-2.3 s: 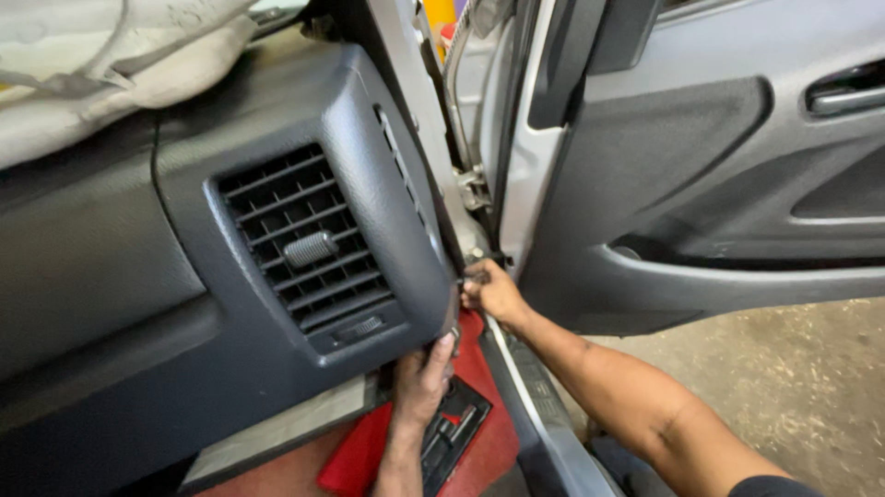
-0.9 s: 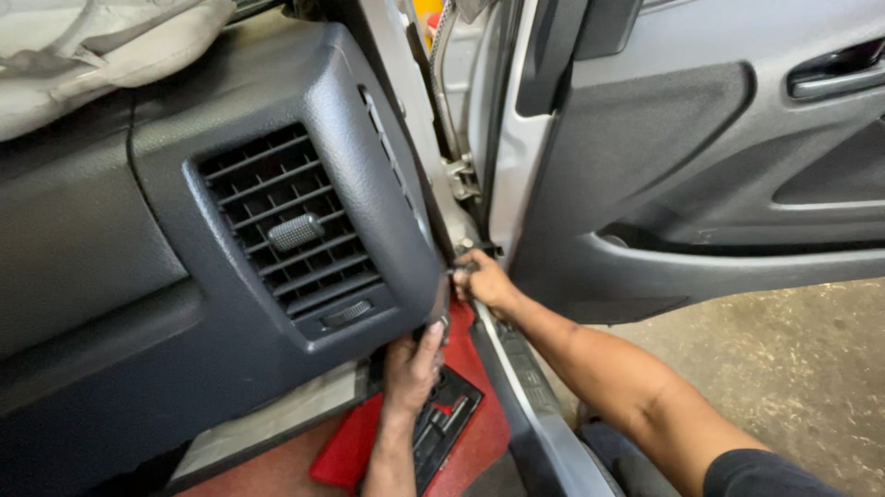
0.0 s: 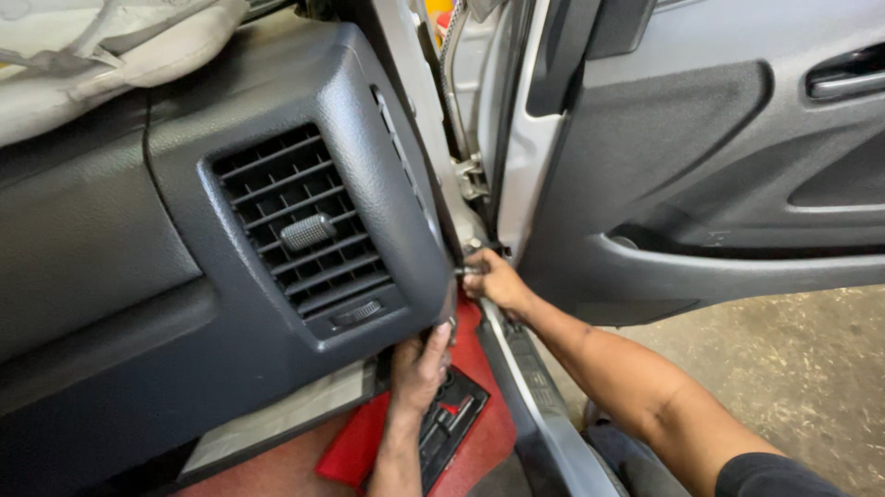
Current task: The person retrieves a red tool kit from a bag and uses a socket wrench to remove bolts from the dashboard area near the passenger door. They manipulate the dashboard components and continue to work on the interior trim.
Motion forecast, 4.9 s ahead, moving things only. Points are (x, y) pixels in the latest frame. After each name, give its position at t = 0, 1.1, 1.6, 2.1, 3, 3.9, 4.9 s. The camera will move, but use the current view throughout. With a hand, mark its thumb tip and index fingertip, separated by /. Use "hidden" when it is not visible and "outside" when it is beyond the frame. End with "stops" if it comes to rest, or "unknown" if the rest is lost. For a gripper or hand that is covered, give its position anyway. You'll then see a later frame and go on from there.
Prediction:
right hand: (463, 267)/(463, 261) (462, 267)/(462, 260) (464, 268)/(462, 258) (462, 258)/(456, 263) (458, 265)/(454, 272) (457, 262)/(461, 281) (457, 263)/(460, 281)

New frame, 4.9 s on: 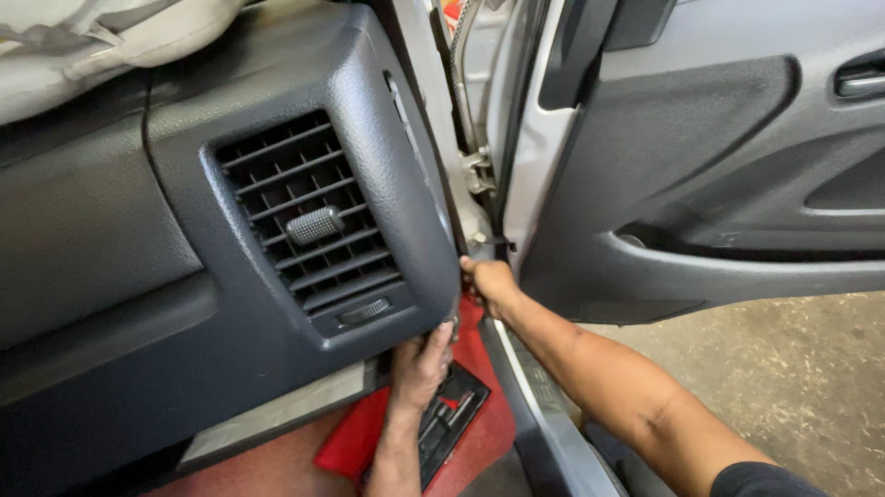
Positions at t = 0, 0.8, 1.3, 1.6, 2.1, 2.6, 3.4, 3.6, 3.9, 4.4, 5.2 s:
metal ratchet wrench: (452, 330) (452, 331) (449, 329) (447, 328) (455, 323) (494, 377) (408, 395) (411, 389) (367, 384) (316, 438) (321, 436)
black socket extension bar: (467, 277) (470, 279) (487, 282) (502, 332) (535, 342) (528, 356) (508, 379) (498, 380) (453, 398) (441, 419) (442, 410)
left hand: (445, 323)/(450, 331) (444, 324)/(449, 329) (443, 319)/(448, 320) (441, 322)/(446, 332) (453, 320)/(456, 338) (511, 385)/(492, 388) (425, 396)/(419, 408) (431, 385)/(428, 397) (409, 353)/(403, 358) (350, 366)/(347, 364) (352, 355)/(358, 347)
right hand: (461, 258)/(463, 276) (461, 259)/(459, 269) (483, 262)/(475, 271) (494, 310)/(490, 322) (526, 319)/(523, 331) (514, 341)/(511, 351) (496, 370)/(493, 376) (483, 371)/(485, 375) (448, 397)/(446, 397) (433, 415)/(432, 419) (439, 403)/(433, 400)

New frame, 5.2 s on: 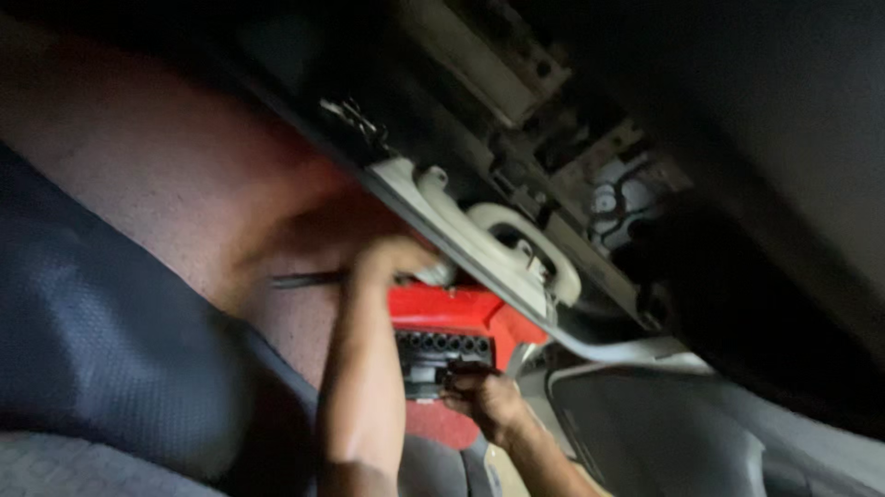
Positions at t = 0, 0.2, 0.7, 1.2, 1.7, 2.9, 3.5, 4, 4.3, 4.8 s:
metal ratchet wrench: (346, 277) (273, 263) (280, 202) (252, 158) (441, 327) (582, 405) (614, 422) (593, 362) (594, 382) (596, 347)
black socket extension bar: (454, 384) (461, 386) (489, 267) (312, 152) hidden (564, 324) (614, 347) (563, 303) (526, 245) (550, 247)
left hand: (447, 269)/(444, 267) (373, 216)/(358, 221) (190, 60)/(305, 171) (258, 85)/(306, 82) (275, 77)/(318, 113) (582, 181)/(590, 199) (616, 248)/(613, 280) (530, 203)/(551, 234) (453, 166)/(476, 184) (490, 172)/(514, 180)
right hand: (460, 378)/(453, 369) (462, 383)/(456, 379) (490, 284)/(493, 256) (310, 183)/(320, 95) (423, 342)/(438, 353) (558, 387)/(550, 392) (641, 361)/(621, 386) (599, 305)/(587, 329) (654, 342)/(577, 325) (629, 309)/(602, 280)

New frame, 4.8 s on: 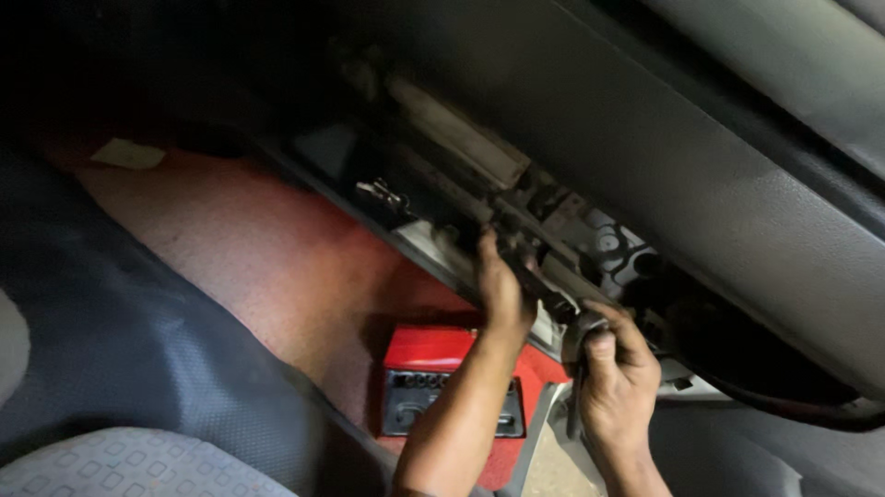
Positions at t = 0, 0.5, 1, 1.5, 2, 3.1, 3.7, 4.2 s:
metal ratchet wrench: (581, 370) (584, 363) (567, 378) (491, 363) (501, 338) (500, 342) (491, 347) (510, 487)
black socket extension bar: (539, 286) (550, 291) (531, 281) (519, 283) (516, 280) (511, 287) (505, 304) (507, 304)
left hand: (486, 227)/(507, 232) (533, 238)/(538, 227) (534, 248)/(529, 238) (534, 256)/(532, 273) (534, 247)/(535, 262) (531, 262)/(523, 274) (534, 266)/(525, 280) (536, 261)/(529, 267)
right hand: (601, 333)/(583, 311) (590, 330)/(573, 306) (507, 341)/(521, 313) (484, 337)/(489, 305) (483, 326)/(484, 300) (469, 327)/(478, 306) (463, 343)/(481, 307) outside/(445, 454)

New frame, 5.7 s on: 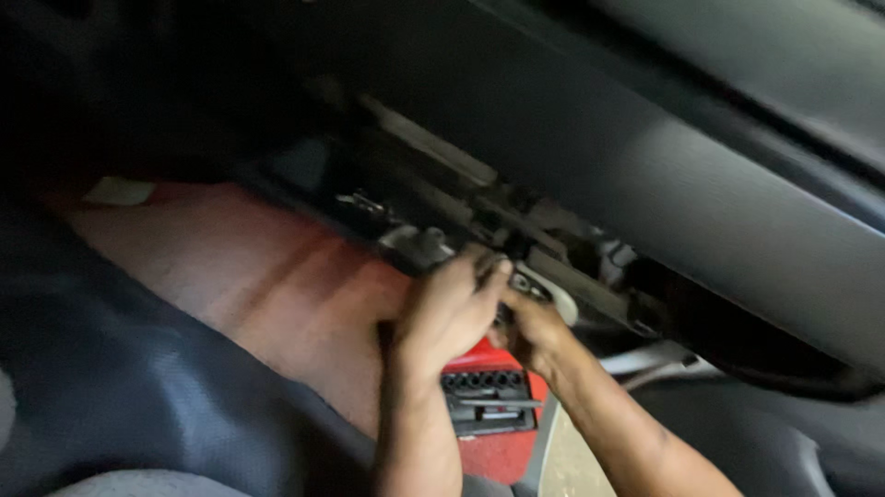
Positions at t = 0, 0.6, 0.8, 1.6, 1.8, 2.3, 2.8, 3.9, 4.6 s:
left hand: (506, 263)/(492, 261) (490, 293)/(472, 274) (501, 298)/(487, 296) (513, 297)/(487, 285) (497, 300)/(487, 298) (501, 301)/(485, 305) (501, 299)/(484, 298) (494, 306)/(490, 306) (490, 303)/(476, 296)
right hand: (496, 283)/(489, 293) (496, 261)/(495, 286) (528, 274)/(508, 288) (519, 278)/(501, 276) (518, 265)/(511, 279) (523, 278)/(507, 279) (512, 279)/(496, 277) (513, 282)/(486, 282) (517, 285)/(493, 276)

